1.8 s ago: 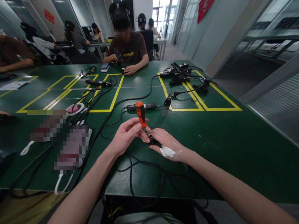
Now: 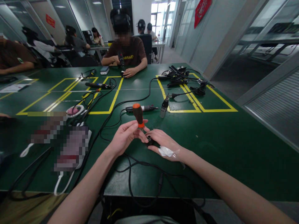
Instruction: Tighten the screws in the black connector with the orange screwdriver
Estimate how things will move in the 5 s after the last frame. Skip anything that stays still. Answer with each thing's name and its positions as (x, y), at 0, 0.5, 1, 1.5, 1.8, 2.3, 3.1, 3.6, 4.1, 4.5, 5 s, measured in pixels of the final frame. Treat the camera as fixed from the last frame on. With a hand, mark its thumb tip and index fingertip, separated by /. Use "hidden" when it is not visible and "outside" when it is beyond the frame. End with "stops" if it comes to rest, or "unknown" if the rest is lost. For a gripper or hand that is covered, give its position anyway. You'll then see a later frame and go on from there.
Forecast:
orange and black screwdriver: (140, 119) (141, 120) (140, 118) (139, 119) (140, 120) (141, 120) (141, 120) (142, 121) (144, 123) stops
left hand: (140, 124)/(146, 122) (141, 126)/(145, 124) (140, 125)/(145, 119) (140, 125)/(145, 121) (141, 126)/(142, 123) (142, 128)/(144, 124) (141, 125)/(147, 127) (141, 127)/(147, 129) (144, 132)/(146, 130) (145, 133)/(146, 130) (145, 135)/(146, 130)

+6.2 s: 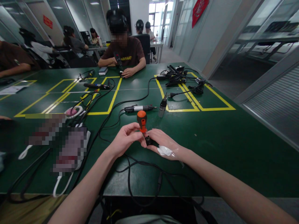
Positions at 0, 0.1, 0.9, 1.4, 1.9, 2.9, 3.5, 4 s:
left hand: (143, 134)/(145, 132) (141, 131)/(146, 131) (142, 133)/(143, 134) (140, 129)/(143, 131) (140, 128)/(145, 133) (137, 127)/(144, 133) (140, 130)/(143, 132) (140, 130)/(143, 132)

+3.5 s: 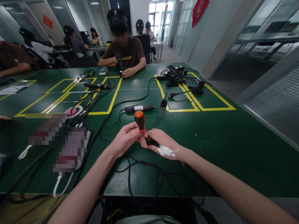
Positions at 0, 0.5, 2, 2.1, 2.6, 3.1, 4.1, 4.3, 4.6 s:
left hand: (141, 130)/(143, 132) (140, 130)/(143, 131) (138, 124)/(144, 134) (140, 127)/(144, 132) (141, 130)/(143, 131) (139, 127)/(143, 131) (141, 130)/(145, 133) (139, 126)/(144, 131) (141, 129)/(145, 132)

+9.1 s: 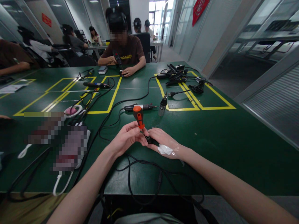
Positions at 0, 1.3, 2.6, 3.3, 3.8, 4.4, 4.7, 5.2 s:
left hand: (141, 128)/(144, 130) (139, 126)/(145, 131) (138, 123)/(145, 130) (141, 130)/(145, 131) (143, 131)/(146, 132) (138, 123)/(144, 129) (141, 128)/(143, 130) (140, 127)/(143, 129)

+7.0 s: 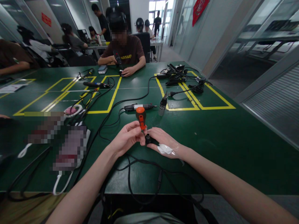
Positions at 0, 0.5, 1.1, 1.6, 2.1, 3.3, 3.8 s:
left hand: (142, 128)/(145, 129) (141, 128)/(144, 127) (142, 128)/(146, 126) (143, 132)/(142, 125) (142, 127)/(145, 124) (138, 124)/(142, 122) (138, 125)/(141, 122)

